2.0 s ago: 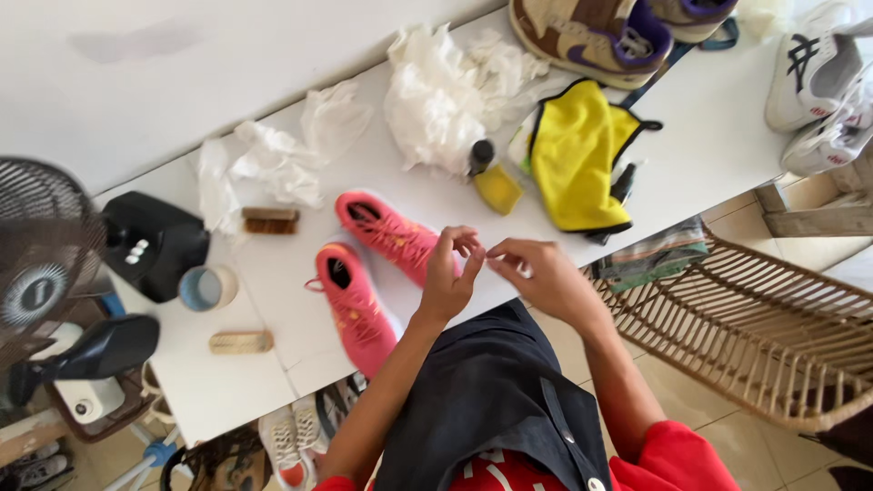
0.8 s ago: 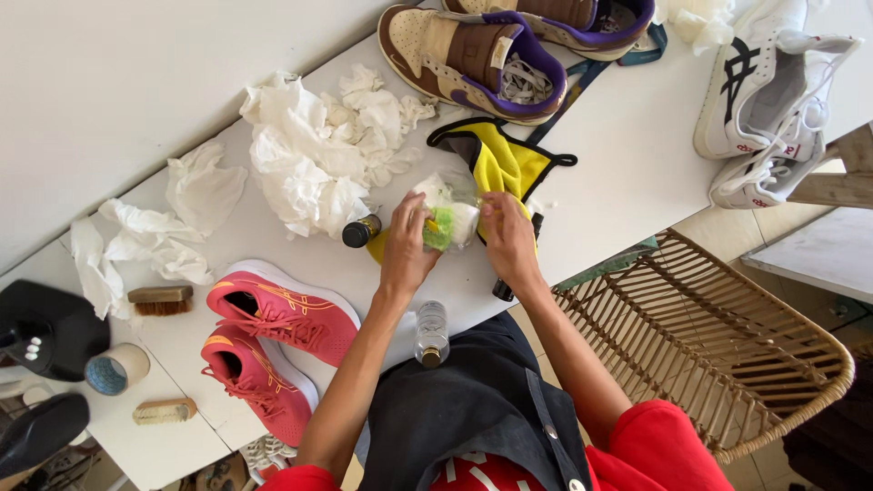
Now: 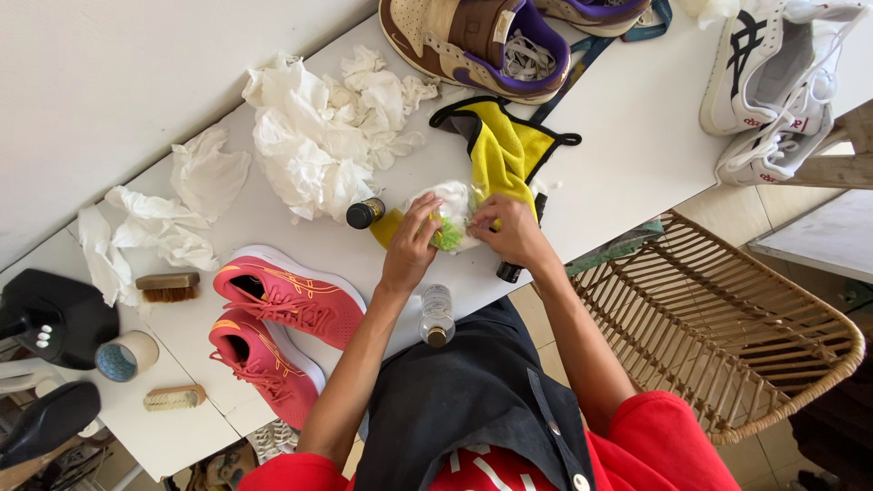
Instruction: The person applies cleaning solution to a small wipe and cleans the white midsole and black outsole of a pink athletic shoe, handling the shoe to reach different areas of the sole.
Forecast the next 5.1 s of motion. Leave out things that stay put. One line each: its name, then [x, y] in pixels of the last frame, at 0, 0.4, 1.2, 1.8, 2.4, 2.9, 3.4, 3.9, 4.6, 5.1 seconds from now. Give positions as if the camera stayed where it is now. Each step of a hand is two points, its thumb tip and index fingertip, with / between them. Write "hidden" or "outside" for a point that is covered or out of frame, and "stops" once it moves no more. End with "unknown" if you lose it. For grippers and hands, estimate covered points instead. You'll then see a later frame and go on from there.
cotton pad packet with green label: [449, 218] [447, 202] stops
small folded white cotton pad: hidden [500, 179] [437, 270] [409, 299] [464, 278] [461, 262] [427, 292] [413, 344] [407, 311] [410, 302]
gold bottle cap: [436, 337] [436, 337] [436, 337] [436, 337] [436, 337] [436, 337] [436, 337] [455, 320] [478, 299] [467, 297]
left hand: [441, 225]/[441, 227] [440, 253]/[443, 193] [398, 269]/[396, 250] [415, 317]/[411, 310] [407, 286]/[401, 288] [414, 254]/[410, 226] [429, 311]/[427, 295] [406, 324]/[419, 316] [417, 319]/[417, 301] [412, 309]/[414, 293]
right hand: [471, 229]/[472, 222] [508, 198]/[507, 197] [453, 273]/[453, 268] [407, 309]/[413, 304] [456, 288]/[458, 277] [459, 272]/[466, 251] [425, 304]/[430, 290] [415, 369]/[409, 358] [468, 312]/[475, 297] [414, 349]/[424, 308]

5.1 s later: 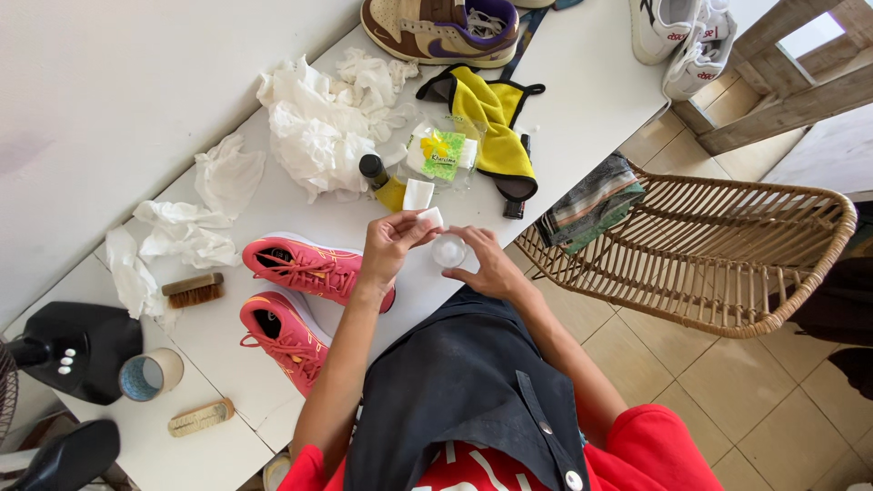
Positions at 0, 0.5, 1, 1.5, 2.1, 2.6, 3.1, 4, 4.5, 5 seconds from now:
small folded white cotton pad: [430, 218] [434, 210] [445, 224] [444, 230] [451, 230] [451, 220] [443, 217] [440, 212] [437, 236] [382, 275]
clear plastic bottle: [452, 251] [476, 210] [492, 207] [494, 211] [499, 210] [491, 210] [484, 211] [473, 196] stops
left hand: [433, 221]/[432, 212] [436, 216]/[433, 206] [443, 232]/[443, 219] [442, 239]/[442, 223] [449, 227]/[453, 221] [459, 222]/[455, 214] [448, 215]/[446, 212] [453, 208]/[440, 198] [443, 242]/[434, 234] [385, 282]/[374, 276]
right hand: [442, 273]/[443, 234] [481, 223]/[465, 191] [496, 225]/[461, 206] [498, 235]/[459, 214] [505, 223]/[471, 210] [501, 222]/[482, 196] [481, 225]/[476, 188] [466, 215]/[475, 175] [439, 238]/[438, 210] [384, 281]/[381, 265]

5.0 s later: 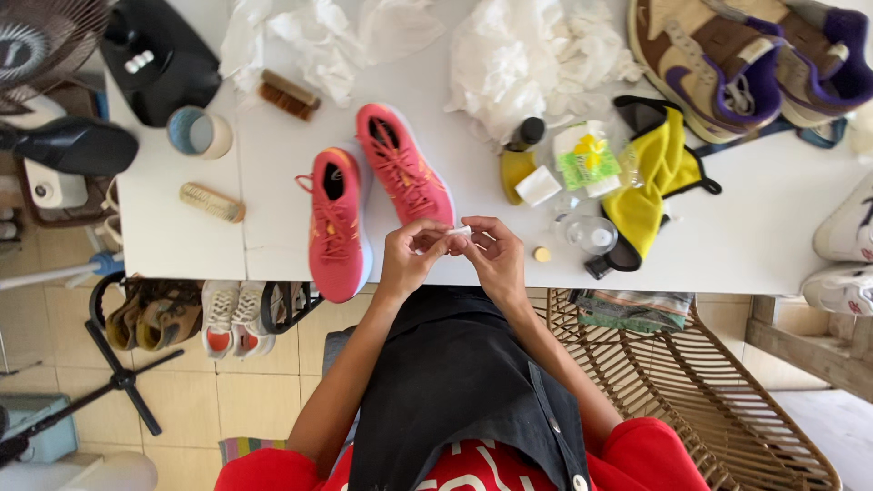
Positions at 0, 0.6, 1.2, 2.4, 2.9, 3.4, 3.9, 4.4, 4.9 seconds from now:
pink athletic shoe: [338, 222] [341, 221] [317, 190] [257, 297] [259, 294] [269, 284] [280, 284] [282, 260] [303, 269]
small folded white cotton pad: [458, 232] [373, 233] [383, 255] [240, 252] [215, 234] [247, 232] [262, 239] [339, 249] [334, 252]
left hand: [456, 240]/[451, 227] [309, 261]/[292, 265] [265, 225]/[266, 221] [171, 260]/[262, 233] [190, 248]/[266, 228] [185, 220]/[269, 217] [202, 210]/[273, 215] [251, 226]/[265, 184] [296, 237]/[296, 191]
right hand: [457, 239]/[464, 223] [376, 228]/[376, 229] [386, 246]/[387, 246] [247, 258]/[240, 263] [227, 234]/[216, 241] [256, 234]/[245, 238] [262, 241]/[258, 241] [345, 246]/[342, 245] [332, 252]/[334, 249]

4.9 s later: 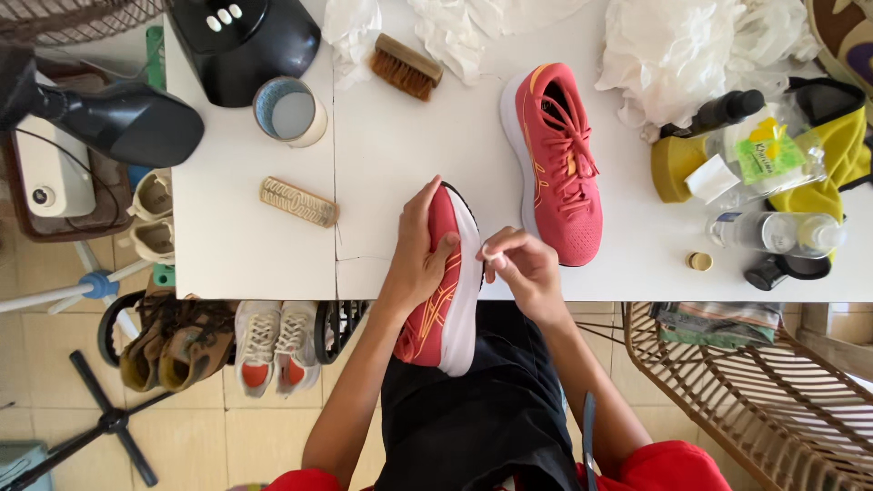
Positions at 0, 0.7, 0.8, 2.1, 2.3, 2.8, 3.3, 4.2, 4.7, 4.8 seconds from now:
pink athletic shoe: [443, 280] [458, 292] [454, 272] [441, 254] [441, 254] [441, 254] [451, 257] [476, 280] [494, 282] [493, 281]
small folded white cotton pad: [490, 256] [516, 278] [517, 278] [504, 272] [504, 272] [504, 272] [536, 263] [603, 242] [594, 253] [591, 251]
left hand: [457, 237]/[439, 179] [489, 366]/[431, 312] [469, 342]/[438, 308] [398, 268]/[375, 266] [408, 299]/[385, 293] [499, 371]/[496, 344] [487, 304]/[423, 250] [476, 324]/[502, 290] [489, 325]/[525, 292] [490, 324]/[525, 291]
right hand: [490, 257]/[490, 253] [519, 283]/[514, 279] [518, 282]/[521, 277] [545, 357]/[556, 362] [546, 335]/[552, 335] [513, 341]/[511, 349] [503, 276]/[502, 261] [604, 239]/[598, 233] [597, 251]/[592, 244] [594, 250]/[590, 243]

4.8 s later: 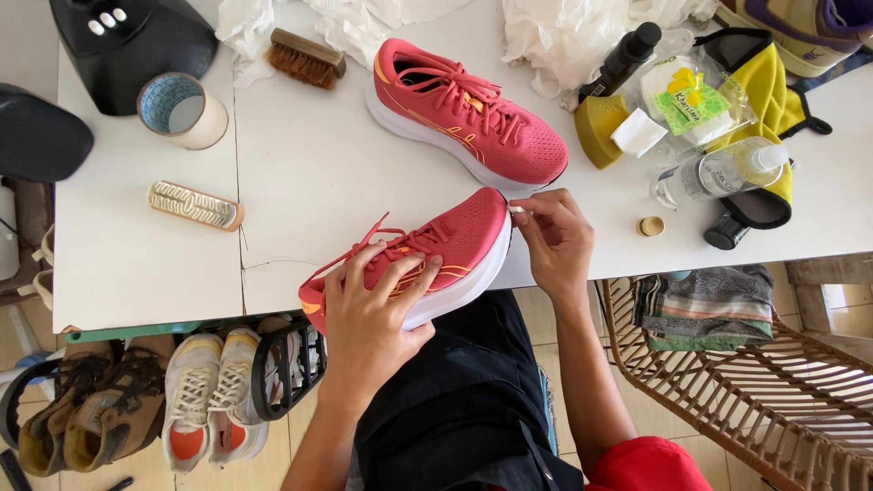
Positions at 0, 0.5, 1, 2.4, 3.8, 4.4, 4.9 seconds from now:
pink athletic shoe: [416, 263] [416, 261] [417, 261] [417, 260] [408, 272] [431, 259] [435, 254]
small folded white cotton pad: [516, 210] [509, 225] [486, 273] [497, 251] [456, 276] [432, 307] [436, 300]
left hand: [416, 313]/[442, 260] [415, 312]/[441, 258] [417, 313]/[442, 259] [416, 313]/[440, 259] [372, 294]/[335, 268] [387, 294]/[368, 320] [392, 292]/[376, 319]
right hand: [520, 209]/[513, 202] [511, 222]/[506, 219] [488, 273]/[486, 272] [499, 252]/[497, 250] [460, 277]/[460, 272] [436, 307]/[435, 298] [442, 304]/[441, 297]

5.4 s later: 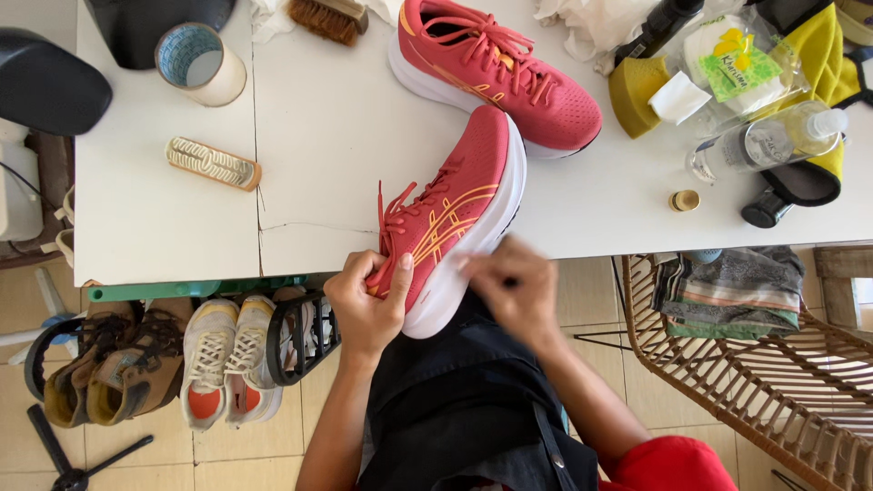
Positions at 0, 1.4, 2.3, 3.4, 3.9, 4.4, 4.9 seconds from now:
pink athletic shoe: [452, 222] [457, 217] [463, 213] [457, 213] [454, 205] stops
small folded white cotton pad: [461, 262] [467, 280] [461, 273] [474, 293] [450, 336] [445, 328] [468, 250]
left hand: [406, 255]/[391, 281] [411, 252]/[402, 288] [425, 255]/[412, 281] [414, 243]/[412, 282] [424, 249]/[419, 284] [429, 252]/[417, 283] [436, 256]/[423, 288]
right hand: [460, 271]/[462, 266] [461, 283]/[462, 279] [460, 281]/[459, 271] [470, 299]/[469, 291] [457, 330]/[447, 331] [454, 322]/[441, 325] [469, 254]/[465, 243]

